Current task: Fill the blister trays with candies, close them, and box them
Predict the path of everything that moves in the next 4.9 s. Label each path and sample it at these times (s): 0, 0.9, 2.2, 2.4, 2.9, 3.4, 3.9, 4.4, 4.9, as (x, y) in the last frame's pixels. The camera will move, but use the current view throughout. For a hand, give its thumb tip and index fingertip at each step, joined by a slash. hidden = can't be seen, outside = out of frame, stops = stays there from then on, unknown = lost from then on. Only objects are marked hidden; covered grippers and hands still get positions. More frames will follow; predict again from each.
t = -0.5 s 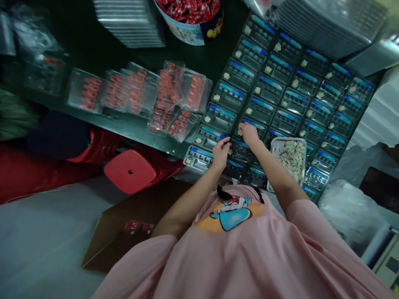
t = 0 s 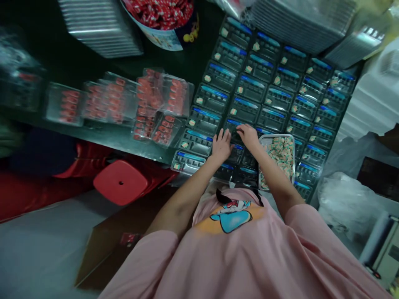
clear tray of green-and-cream candies: (277, 162) (278, 160) (223, 151) stops
left hand: (233, 145)/(232, 133) (264, 162)/(264, 161) (206, 149)/(203, 144) (204, 149)/(200, 140) (214, 151)/(215, 144) (223, 148)/(222, 143) (221, 149)/(220, 144) (217, 150)/(215, 150) (218, 151)/(215, 151)
right hand: (240, 131)/(237, 130) (293, 156)/(291, 153) (245, 144)/(243, 138) (243, 136)/(239, 132) (239, 135)/(235, 133) (223, 145)/(224, 144) (224, 147)/(220, 145) (232, 145)/(229, 143) (235, 143)/(233, 142)

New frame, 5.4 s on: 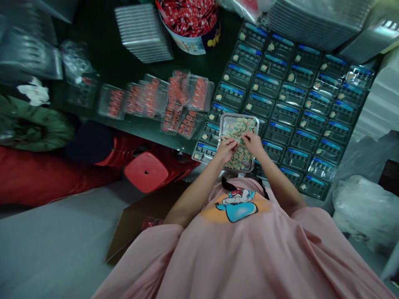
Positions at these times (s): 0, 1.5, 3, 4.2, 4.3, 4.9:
small wrapped candy: hidden (236, 140) (275, 115) (275, 115) hidden hidden
right hand: (243, 138)/(241, 140) (241, 140)/(242, 136) (276, 116)/(274, 114) (276, 115)/(272, 114) (268, 119)/(264, 118) (242, 136)/(242, 135)

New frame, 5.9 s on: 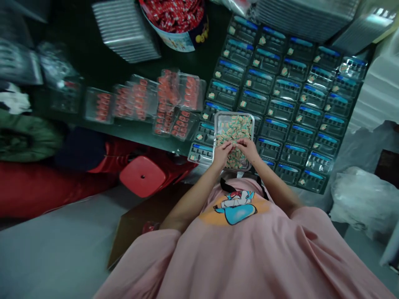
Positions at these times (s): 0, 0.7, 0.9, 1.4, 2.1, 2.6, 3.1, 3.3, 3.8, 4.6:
small wrapped candy: hidden hidden hidden hidden hidden hidden (236, 147) (240, 146) (259, 147) (288, 135)
left hand: (233, 145)/(231, 142) (226, 147)/(226, 143) (225, 148)/(225, 142) (227, 148)/(226, 144) (223, 148)/(221, 146) (228, 146)/(226, 145) (236, 147)/(235, 145) (240, 147)/(238, 144) (259, 148)/(255, 144) (252, 150)/(248, 148)
right hand: (233, 145)/(234, 143) (240, 138)/(237, 135) (238, 137)/(237, 138) (229, 144)/(230, 145) (234, 135)/(232, 133) (231, 143)/(231, 142) (240, 147)/(236, 145) (243, 147)/(240, 146) (261, 146)/(260, 145) (288, 135)/(286, 135)

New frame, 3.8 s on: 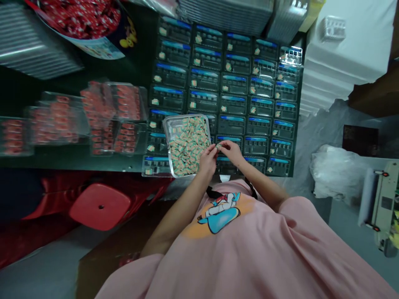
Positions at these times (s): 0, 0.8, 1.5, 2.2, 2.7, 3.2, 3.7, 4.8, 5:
small wrapped candy: (218, 147) (250, 130) (241, 133) hidden hidden hidden hidden hidden hidden
left hand: (217, 148)/(214, 145) (211, 152)/(208, 150) (187, 158)/(183, 157) (185, 158)/(181, 156) (190, 154)/(188, 152) (185, 156)/(183, 155) (187, 156)/(185, 154) (179, 157)/(176, 154) (178, 158)/(176, 155)
right hand: (219, 146)/(220, 145) (250, 130)/(249, 129) (239, 133)/(237, 133) (197, 150)/(194, 147) (189, 154)/(191, 154) (197, 147)/(194, 144) (196, 148)/(194, 148) (191, 153)/(188, 151) (192, 152)/(190, 151)

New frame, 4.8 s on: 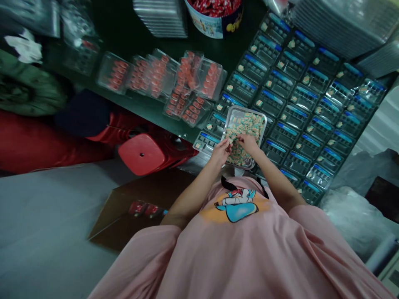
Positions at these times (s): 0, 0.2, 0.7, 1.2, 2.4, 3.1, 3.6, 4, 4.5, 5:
small wrapped candy: hidden hidden (235, 143) (236, 143) (287, 162) stops
left hand: (230, 142)/(229, 138) (230, 143)/(228, 139) (235, 143)/(233, 140) (238, 146)/(236, 140) (256, 147)/(256, 140) (255, 144)/(254, 138) (247, 141)/(244, 135) (235, 141)/(232, 137) (237, 145)/(236, 140) (243, 147)/(242, 143)
right hand: (239, 142)/(236, 139) (240, 142)/(238, 140) (238, 143)/(235, 140) (239, 145)/(236, 143) (287, 161)/(286, 162) (287, 160)/(286, 161) (288, 161)/(289, 162) (271, 154)/(269, 153) (250, 144)/(248, 144) (243, 148)/(244, 148)

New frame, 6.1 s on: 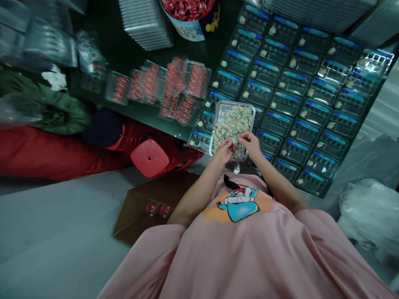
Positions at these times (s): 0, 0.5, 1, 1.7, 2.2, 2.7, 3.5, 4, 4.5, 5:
small wrapped candy: hidden hidden hidden (230, 144) (237, 145) (263, 168) (272, 171) stops
left hand: (233, 139)/(230, 140) (230, 141)/(227, 140) (225, 144)/(222, 141) (231, 141)/(229, 140) (237, 145)/(236, 142) (246, 154)/(245, 150) (235, 146)/(234, 143) (231, 145)/(231, 141) (224, 144)/(224, 141) (220, 142)/(221, 138)
right hand: (239, 139)/(241, 138) (240, 141)/(238, 139) (240, 140)/(238, 140) (230, 144)/(232, 141) (237, 145)/(237, 141) (263, 168)/(262, 166) (273, 171)/(272, 171) (275, 170)/(274, 171) (244, 156)/(243, 154) (249, 147)/(247, 144)

